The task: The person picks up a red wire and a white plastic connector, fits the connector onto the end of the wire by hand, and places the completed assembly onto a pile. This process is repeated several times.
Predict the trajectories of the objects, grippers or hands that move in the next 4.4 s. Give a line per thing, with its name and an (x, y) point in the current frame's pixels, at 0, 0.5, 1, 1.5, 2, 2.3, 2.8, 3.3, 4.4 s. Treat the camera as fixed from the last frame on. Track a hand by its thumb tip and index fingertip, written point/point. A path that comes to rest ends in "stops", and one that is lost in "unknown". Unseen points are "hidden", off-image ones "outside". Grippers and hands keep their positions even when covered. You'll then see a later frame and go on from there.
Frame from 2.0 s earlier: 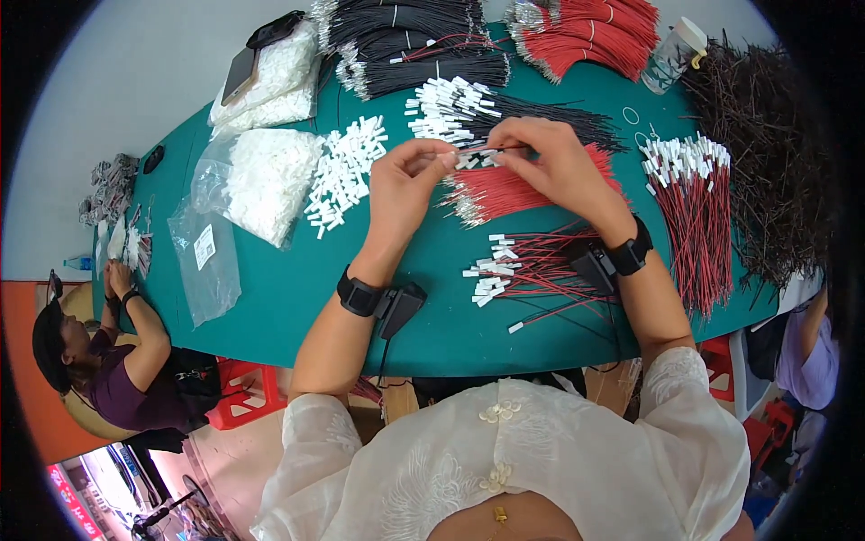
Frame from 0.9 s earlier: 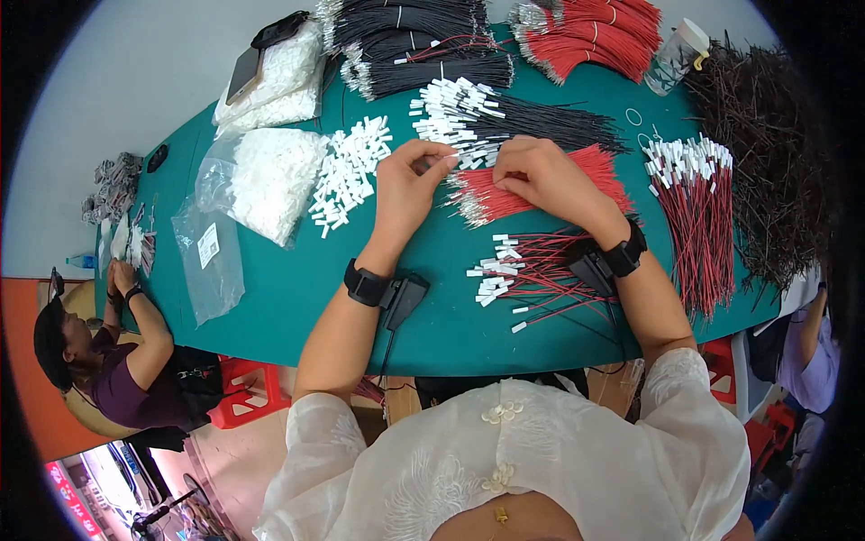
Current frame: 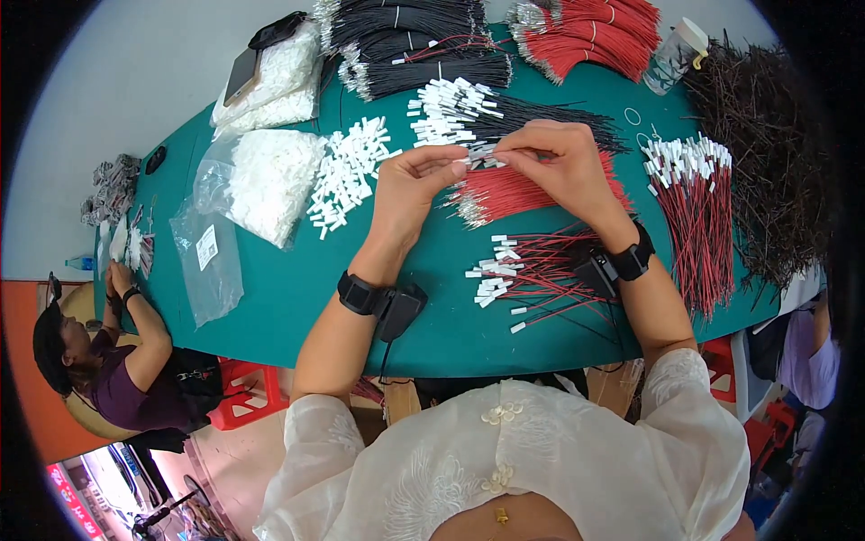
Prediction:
black wire with white connector: (466, 160) (469, 160) (469, 161) (469, 161) (476, 163) (477, 164) (546, 170) hidden hidden
red wire: (497, 156) (494, 158) (493, 160) (494, 160) (488, 166) (487, 167) (550, 173) hidden hidden
left hand: (462, 164)/(463, 150) (463, 165)/(464, 154) (464, 165)/(466, 156) (462, 164)/(465, 155) (471, 171)/(471, 162) (472, 170)/(473, 163) (481, 189)/(477, 179) (435, 153)/(431, 140) unknown
right hand: (507, 158)/(503, 148) (503, 158)/(498, 149) (503, 159)/(496, 152) (505, 158)/(497, 149) (495, 167)/(491, 161) (492, 171)/(489, 163) (552, 176)/(555, 167) (504, 182)/(509, 170) (498, 184)/(495, 175)

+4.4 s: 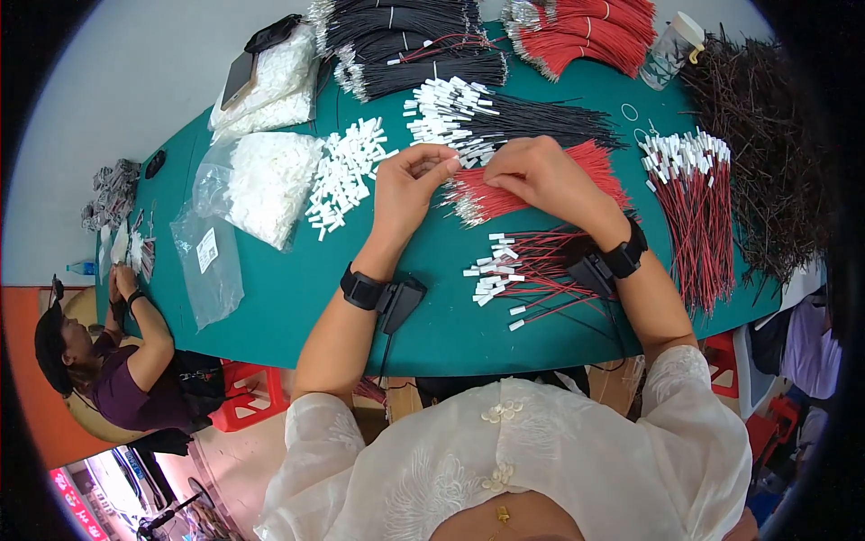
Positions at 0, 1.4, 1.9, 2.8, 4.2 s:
red wire: (488, 180) (493, 163) (485, 168) (487, 166) hidden
right hand: (494, 183)/(491, 174) (500, 164)/(498, 155) (493, 168)/(491, 160) (494, 167)/(494, 159) (489, 188)/(487, 176)

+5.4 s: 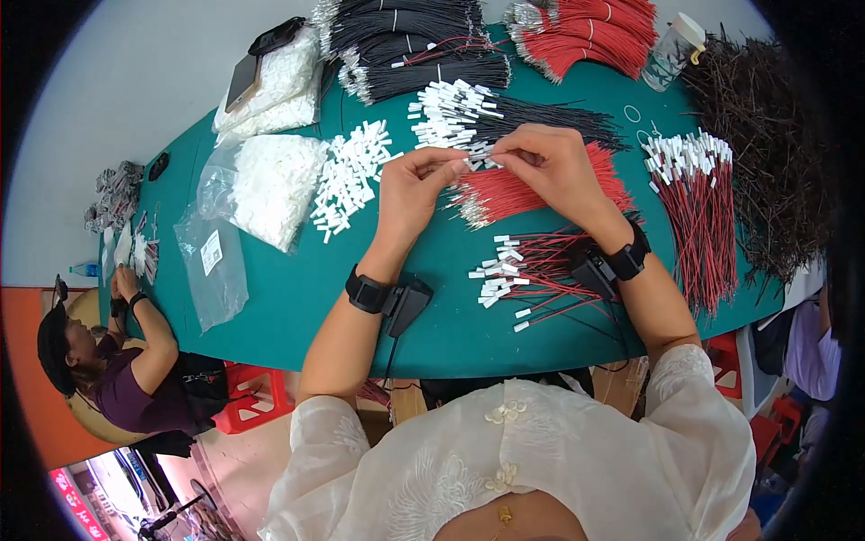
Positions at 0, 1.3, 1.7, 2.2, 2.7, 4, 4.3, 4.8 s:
left hand: (460, 164)/(463, 153) (461, 166)/(459, 150) (463, 170)/(457, 155) (472, 176)/(465, 162) (471, 170)/(465, 161) (480, 193)/(477, 176) (461, 178)/(457, 161) (460, 168)/(459, 158)
right hand: (500, 157)/(497, 147) (499, 161)/(498, 152) (499, 162)/(499, 154) (498, 167)/(495, 159) (496, 166)/(493, 158) (535, 184)/(538, 171) (510, 160)/(508, 153) (504, 172)/(502, 161)

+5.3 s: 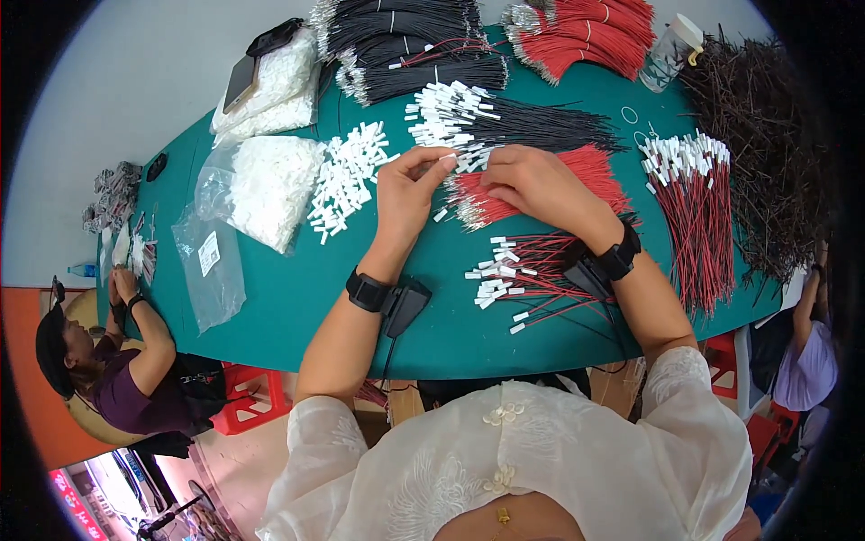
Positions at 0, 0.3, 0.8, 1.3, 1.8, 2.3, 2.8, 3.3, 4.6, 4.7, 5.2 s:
black wire with white connector: (453, 156) (451, 155) (465, 162) (465, 163) (475, 168) (476, 171) (474, 164) (523, 230) hidden hidden hidden
red wire: (487, 189) (489, 176) (493, 160) (493, 160) (487, 169) (486, 172) (487, 164) (530, 233) hidden hidden hidden
left hand: (451, 162)/(454, 154) (452, 159)/(454, 152) (463, 167)/(466, 160) (464, 168)/(467, 160) (470, 173)/(472, 166) (473, 177)/(475, 172) (464, 170)/(465, 164) (443, 217)/(432, 207) (453, 162)/(460, 160) (454, 162)/(461, 161) (457, 162)/(468, 159)
right hand: (495, 192)/(496, 184) (495, 183)/(496, 175) (501, 159)/(498, 150) (502, 158)/(497, 151) (494, 169)/(493, 162) (491, 175)/(492, 169) (499, 164)/(497, 157) (537, 221)/(535, 210) (498, 162)/(497, 153) stops

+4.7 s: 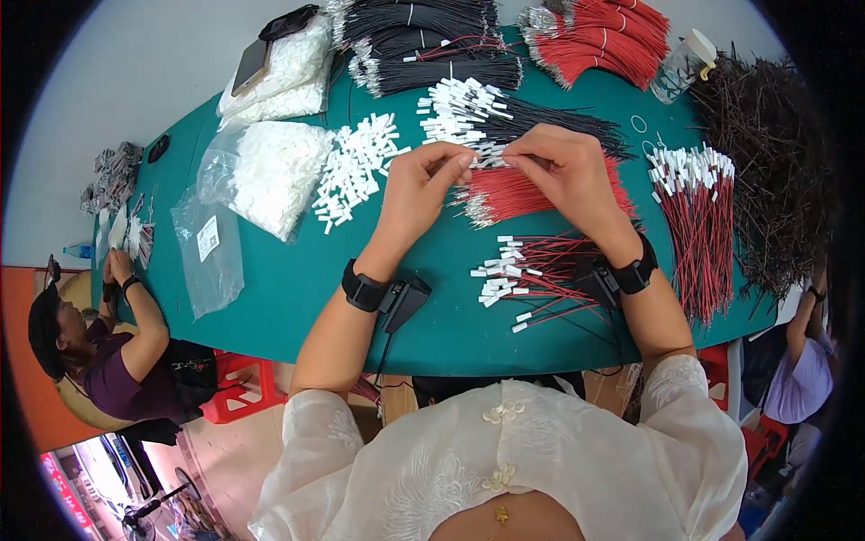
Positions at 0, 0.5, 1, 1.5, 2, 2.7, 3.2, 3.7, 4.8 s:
bunch of red and black wires with white connectors: (542, 270) (542, 270) (542, 270) (542, 270) (542, 270) (542, 270) (551, 282) (556, 292) (661, 219)
black wire with white connector: (474, 156) (480, 159) (486, 167) (488, 168) (480, 155) (543, 232) hidden hidden hidden
red wire: (506, 158) (506, 160) (500, 165) (498, 168) (497, 158) (552, 233) hidden hidden hidden
left hand: (465, 157)/(472, 157) (469, 158)/(479, 155) (475, 167)/(482, 160) (479, 168)/(485, 161) (466, 155)/(472, 148) (448, 132)/(458, 133) (457, 134)/(465, 134) (462, 132)/(470, 132) (466, 156)/(481, 162)
right hand: (513, 159)/(512, 150) (514, 160)/(512, 153) (510, 164)/(509, 158) (504, 168)/(505, 163) (501, 165)/(498, 153) (558, 248)/(556, 223) (572, 306)/(560, 246) (576, 301)/(572, 280) (648, 227)/(654, 209)

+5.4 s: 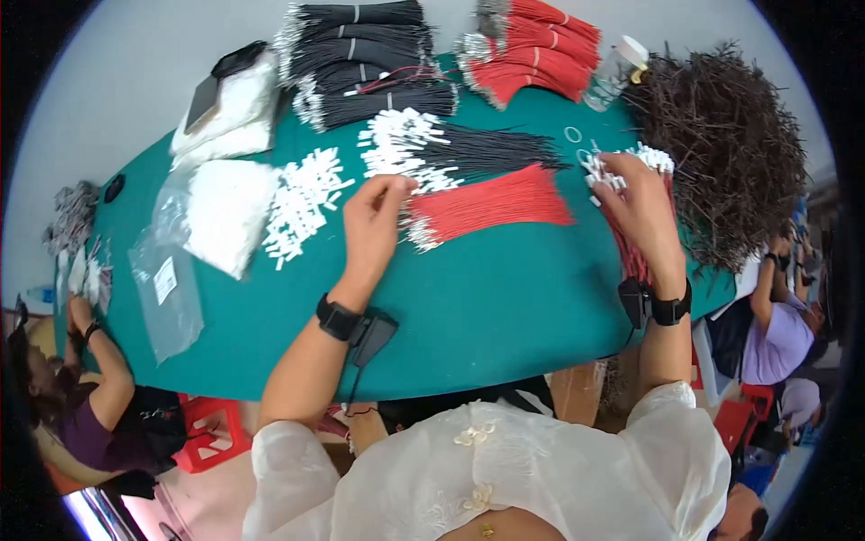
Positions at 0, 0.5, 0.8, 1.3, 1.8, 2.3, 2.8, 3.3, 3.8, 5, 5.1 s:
black wire with white connector: hidden hidden hidden (402, 183) (401, 184) (406, 186) (412, 191) (412, 193) (417, 196) (407, 178) (398, 175)
red wire: hidden hidden hidden hidden (431, 207) (435, 200) (443, 183) (437, 190) (434, 192) (427, 177) (424, 173)
left hand: (399, 180)/(407, 184) (398, 184)/(399, 179) (394, 187)/(390, 175) (400, 185)/(395, 179) (392, 181)/(397, 181) (397, 189)/(402, 180) (408, 194)/(409, 182) (411, 198)/(409, 187) (414, 200)/(412, 192) (399, 185)/(397, 180) (390, 183)/(389, 181)
right hand: (595, 185)/(599, 158) (455, 175)/(453, 159) (452, 190)/(451, 176) (442, 209)/(440, 196) (438, 210)/(437, 202) (442, 202)/(443, 193) (448, 186)/(449, 179) (443, 193)/(444, 185) (441, 196)/(442, 188) (437, 183)/(440, 173) (448, 175)/(451, 165)

